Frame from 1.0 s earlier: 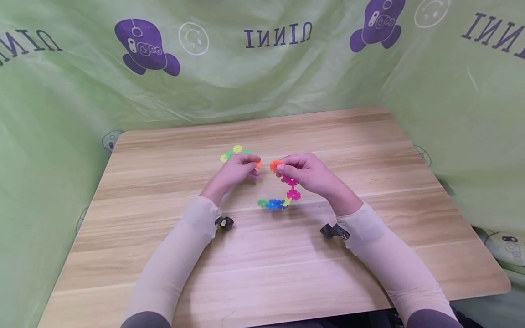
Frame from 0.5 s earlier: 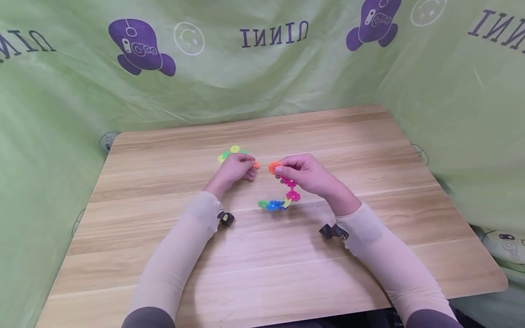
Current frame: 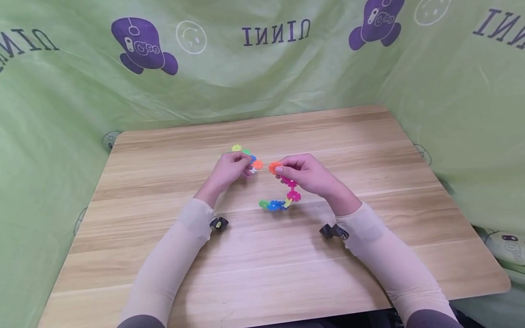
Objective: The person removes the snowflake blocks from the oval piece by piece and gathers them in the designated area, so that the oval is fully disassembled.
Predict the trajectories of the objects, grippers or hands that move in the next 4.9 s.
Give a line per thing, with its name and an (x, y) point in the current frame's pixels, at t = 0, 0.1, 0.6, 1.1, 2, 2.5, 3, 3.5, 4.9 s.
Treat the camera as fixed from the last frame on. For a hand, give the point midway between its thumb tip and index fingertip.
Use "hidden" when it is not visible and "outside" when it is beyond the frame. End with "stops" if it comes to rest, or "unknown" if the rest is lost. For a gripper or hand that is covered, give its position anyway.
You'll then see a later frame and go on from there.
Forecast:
multicolored snowflake block chain: (287, 201) (287, 202) (285, 203) (284, 201) (282, 189) (284, 189) (286, 188) (290, 188) (294, 191)
orange snowflake block: (275, 167) (274, 167) (269, 170) (264, 168) (257, 158) (255, 160) (256, 160) (253, 154) (256, 175)
left hand: (252, 160) (254, 161) (268, 168) (271, 173) (263, 163) (264, 166) (264, 165) (262, 159) (254, 163)
right hand: (275, 174) (275, 174) (272, 173) (273, 171) (268, 165) (267, 167) (268, 166) (272, 165) (275, 167)

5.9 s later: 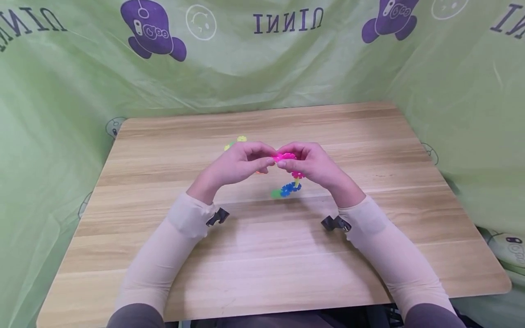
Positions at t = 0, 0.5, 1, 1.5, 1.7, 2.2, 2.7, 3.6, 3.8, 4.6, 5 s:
pink snowflake block: (279, 158) (272, 157) (271, 153) (271, 156) (271, 157) (275, 155) (263, 146) (264, 161) stops
left hand: (276, 160) (277, 160) (276, 156) (280, 160) (280, 161) (280, 159) (271, 148) (265, 157) (262, 155) (270, 151) (280, 154)

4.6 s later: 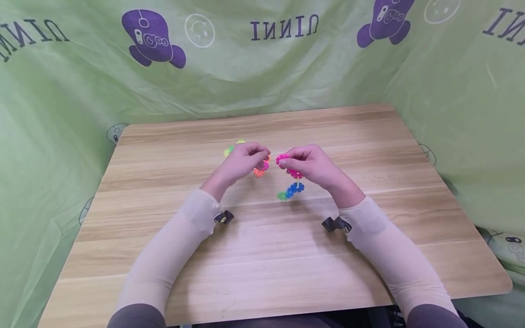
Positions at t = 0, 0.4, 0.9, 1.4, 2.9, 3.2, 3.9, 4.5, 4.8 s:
pink snowflake block: (282, 159) (281, 159) (278, 159) (272, 149) (258, 155) (245, 162) (236, 170) hidden hidden
left hand: (269, 154) (278, 157) (283, 162) (276, 152) (266, 155) (251, 163) (237, 163) (269, 162) (278, 163)

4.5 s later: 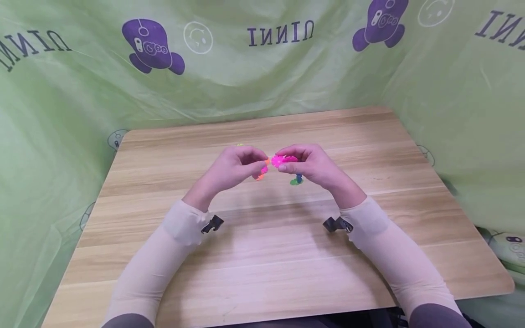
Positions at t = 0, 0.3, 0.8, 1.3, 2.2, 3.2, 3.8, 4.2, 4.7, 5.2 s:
pink snowflake block: (277, 161) (277, 160) (275, 161) (271, 157) (271, 161) (270, 162) (270, 164) (265, 164) (254, 164) (244, 168)
pink snowflake block: (290, 159) (290, 159) (287, 158) (283, 154) (283, 158) (280, 160) stops
left hand: (267, 164) (276, 165) (278, 163) (272, 160) (278, 165) (275, 167) (272, 167) (272, 166) (263, 166) (249, 168)

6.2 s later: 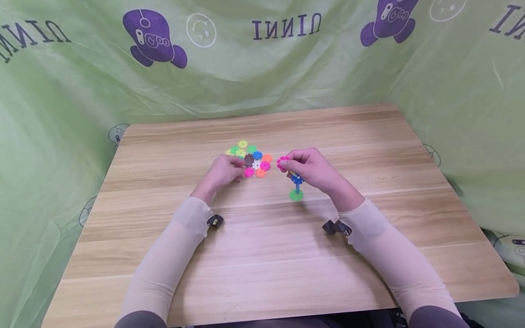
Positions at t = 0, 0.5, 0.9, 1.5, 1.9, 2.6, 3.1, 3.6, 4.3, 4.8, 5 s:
multicolored snowflake block chain: (297, 179) (296, 181) (296, 181) (295, 179) (296, 180) (295, 168) stops
pink snowflake block: (282, 163) (281, 163) (281, 164) (280, 164) (279, 166) (274, 162) (272, 163) (271, 164) (272, 166) (268, 165) (267, 164)
left hand: (245, 170) (252, 169) (264, 169) (277, 171) (280, 170) (280, 165) (278, 166) (279, 166) (278, 171) (277, 169) (275, 167)

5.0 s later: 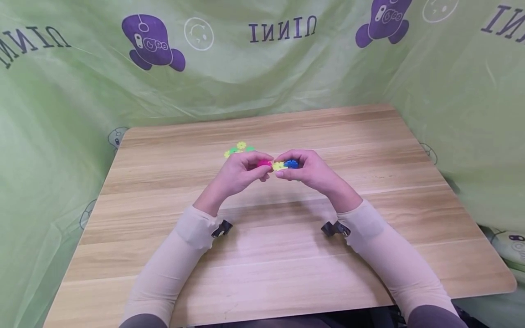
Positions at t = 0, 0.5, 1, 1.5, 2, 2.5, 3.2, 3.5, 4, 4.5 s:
pink snowflake block: (264, 164) (249, 162) (241, 170) (237, 172) (237, 172) hidden hidden hidden hidden hidden
left hand: (272, 167) (254, 163) (243, 170) (235, 167) (239, 161) (256, 162) (276, 172) (276, 170) (277, 171) (280, 172)

